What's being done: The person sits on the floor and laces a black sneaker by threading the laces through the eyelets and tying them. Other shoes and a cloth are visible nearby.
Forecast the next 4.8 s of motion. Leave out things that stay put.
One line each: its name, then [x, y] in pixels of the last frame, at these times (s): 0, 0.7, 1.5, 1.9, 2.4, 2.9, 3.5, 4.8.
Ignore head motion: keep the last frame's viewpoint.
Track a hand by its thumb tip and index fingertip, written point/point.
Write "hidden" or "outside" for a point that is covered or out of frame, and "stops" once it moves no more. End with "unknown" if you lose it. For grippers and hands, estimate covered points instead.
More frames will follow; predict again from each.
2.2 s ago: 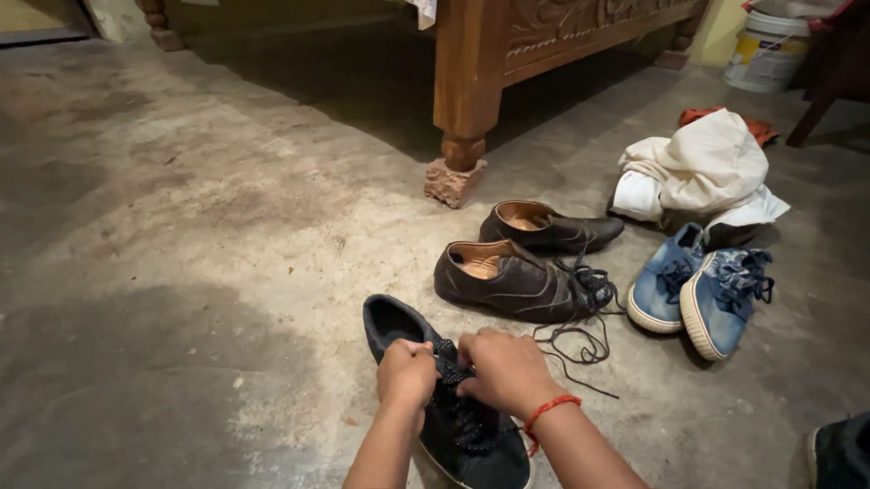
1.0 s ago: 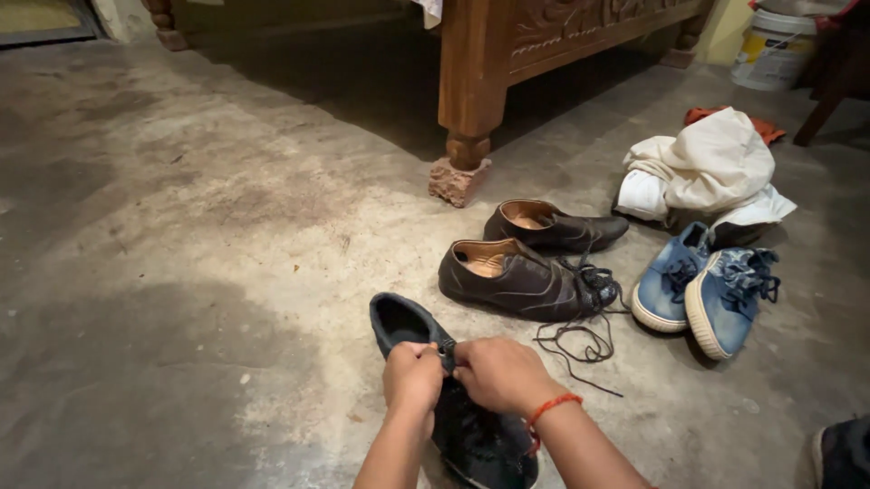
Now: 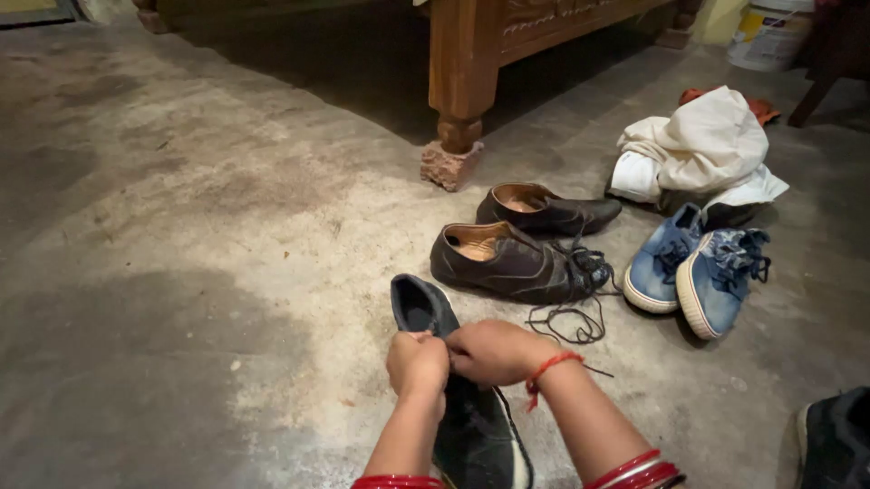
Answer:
black sneaker with white sole: [462, 394] [457, 398] [454, 397] [451, 385] [448, 385] [452, 384] [452, 382] [444, 381]
black speckled shoelace: [455, 380] [461, 400] [448, 370] [467, 366] [459, 384] [456, 394] [505, 335] [473, 355]
left hand: [429, 336]/[428, 337] [431, 335]/[439, 344] [420, 338]/[427, 338] [426, 332]/[434, 335] [440, 314]/[442, 318] [450, 365]/[440, 367] [451, 332]/[453, 334] [446, 296]/[439, 301]
right hand: [452, 363]/[460, 366] [449, 365]/[467, 349] [454, 328]/[470, 344] [494, 286]/[502, 286] [488, 289]/[484, 275] [478, 384]/[459, 364] [540, 278]/[531, 288] [439, 246]/[422, 239]

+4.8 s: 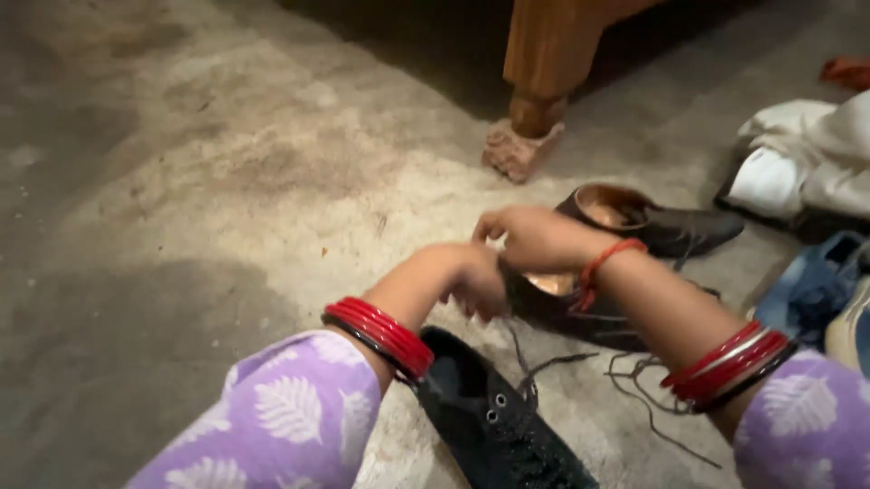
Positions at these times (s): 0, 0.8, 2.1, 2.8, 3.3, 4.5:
black sneaker with white sole: [489, 421] [540, 300] [564, 190] [540, 156] [574, 191] [627, 136]
black speckled shoelace: [527, 394] [563, 302] [613, 166] [662, 141] [636, 168] [678, 69]
left hand: [501, 319]/[490, 318] [509, 297]/[517, 284] [576, 141]/[546, 134] [537, 112]/[530, 110] [578, 144]/[569, 146] [679, 48]/[646, 67]
right hand: [499, 259]/[478, 247] [581, 285]/[546, 266] [634, 149]/[616, 138] [736, 139]/[760, 195] [709, 179]/[681, 178] [678, 92]/[695, 107]

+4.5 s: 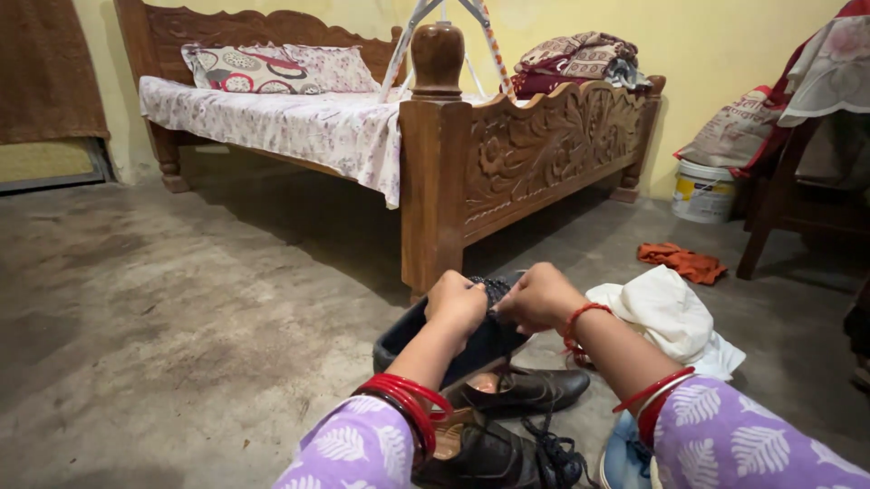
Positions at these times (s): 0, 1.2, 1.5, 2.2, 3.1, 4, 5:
black sneaker with white sole: [462, 342] [492, 381] [473, 358] [455, 340] [476, 373] [473, 349] [448, 356]
black speckled shoelace: [495, 293] [519, 359] [485, 338] [456, 332] [503, 349] [442, 300] [463, 316]
left hand: [484, 286]/[473, 294] [506, 342]/[513, 331] [471, 311]/[471, 291] [464, 286]/[467, 289] [462, 301]/[460, 308] [416, 293]/[390, 274] [467, 326]/[459, 321]
right hand: [499, 307]/[512, 315] [523, 336]/[516, 333] [495, 326]/[488, 313] [476, 308]/[480, 289] [511, 323]/[509, 304] [505, 318]/[503, 303] [483, 319]/[483, 314]

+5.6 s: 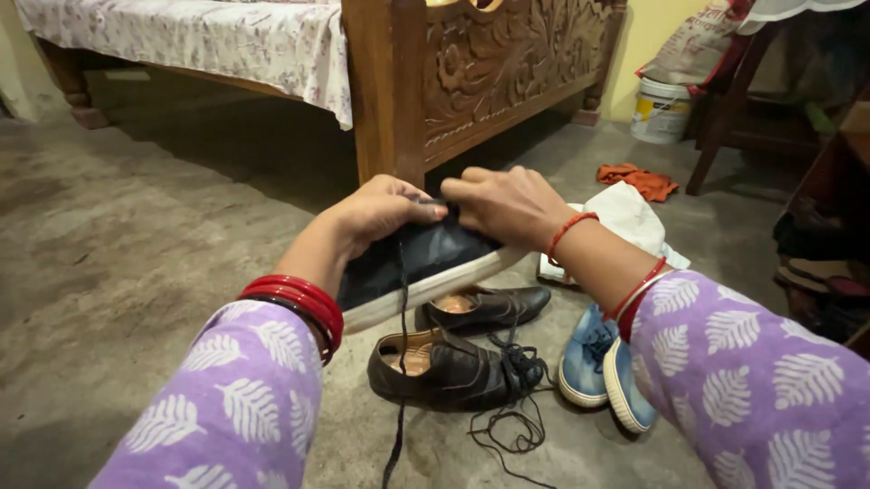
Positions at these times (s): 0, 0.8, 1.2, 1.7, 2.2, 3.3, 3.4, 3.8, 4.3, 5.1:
black sneaker with white sole: [424, 265] [429, 289] [418, 365] [389, 414] [423, 385] [444, 416] [450, 409] [439, 403] [461, 395] [440, 419]
black speckled shoelace: [404, 292] [403, 298] [425, 359] [401, 434] [432, 374] [486, 373] [477, 364] [467, 379] [489, 337] [459, 387]
left hand: [443, 212]/[441, 218] [449, 247]/[448, 251] [448, 311]/[445, 312] [409, 351]/[412, 352] [451, 326]/[445, 329] [453, 353]/[452, 358] [451, 354]/[455, 357] [453, 344]/[452, 356] [473, 341]/[472, 354] [454, 363]/[456, 374]
right hand: [459, 212]/[458, 198] [462, 256]/[455, 234] [452, 287]/[459, 276] [423, 352]/[424, 342] [471, 302]/[475, 297] [487, 353]/[482, 342] [515, 337]/[508, 331] [490, 367]/[487, 338] [513, 336]/[516, 331] [488, 383]/[493, 359]

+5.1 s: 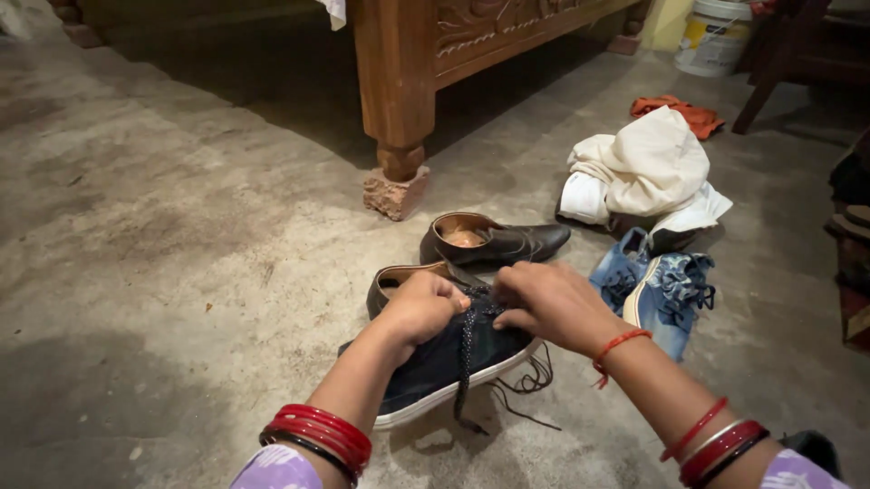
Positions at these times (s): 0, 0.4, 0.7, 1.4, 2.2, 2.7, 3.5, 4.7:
black sneaker with white sole: [449, 356] [455, 354] [446, 343] [378, 372] [380, 377] [397, 380] [409, 372] [458, 359]
black speckled shoelace: [469, 326] [477, 320] [478, 289] [404, 322] [408, 329] [429, 321] [432, 331] [497, 299]
left hand: [465, 302]/[467, 313] [471, 300]/[474, 312] [455, 293]/[454, 304] [391, 302]/[389, 319] [397, 311]/[398, 324] [391, 333]/[389, 342] [423, 312]/[420, 328] [472, 317]/[464, 321]
right hand: [500, 324]/[505, 300] [509, 308]/[511, 297] [528, 259]/[525, 262] [417, 322]/[428, 304] [415, 329]/[434, 314] [538, 270]/[544, 268] [456, 312]/[445, 301] [547, 262]/[560, 262]

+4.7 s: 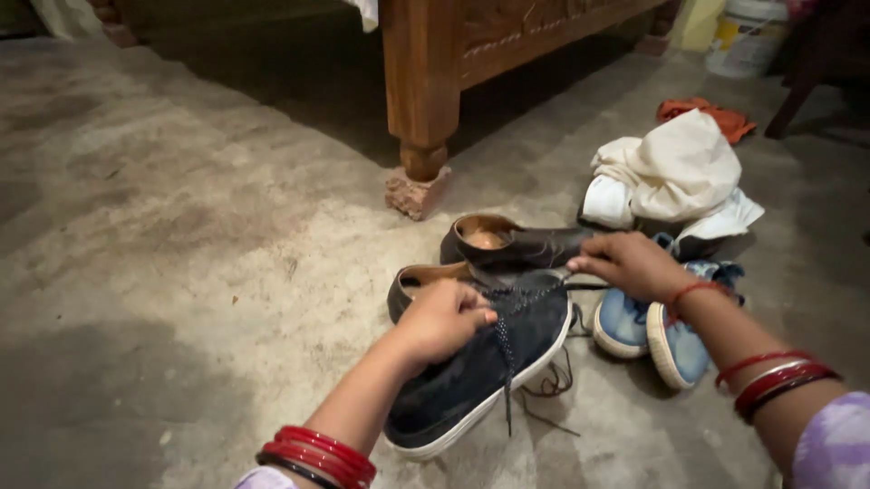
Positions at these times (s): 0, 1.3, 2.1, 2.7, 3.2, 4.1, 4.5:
black sneaker with white sole: [478, 360] [466, 235] [505, 246] [470, 236] [468, 246] [494, 249] [495, 257]
black speckled shoelace: [517, 302] [516, 225] [578, 194] [542, 202] [527, 203] [541, 185] [520, 179]
left hand: [493, 318]/[485, 322] [507, 189]/[482, 187] [534, 201]/[505, 200] [503, 187]/[486, 185] [505, 198]/[489, 194] [542, 195]/[517, 192] [508, 179]/[486, 197]
right hand: [570, 266]/[582, 266] [509, 210]/[524, 222] [620, 162]/[653, 174] [535, 213]/[545, 192] [551, 215]/[539, 206] [568, 165]/[569, 173] [530, 165]/[526, 166]

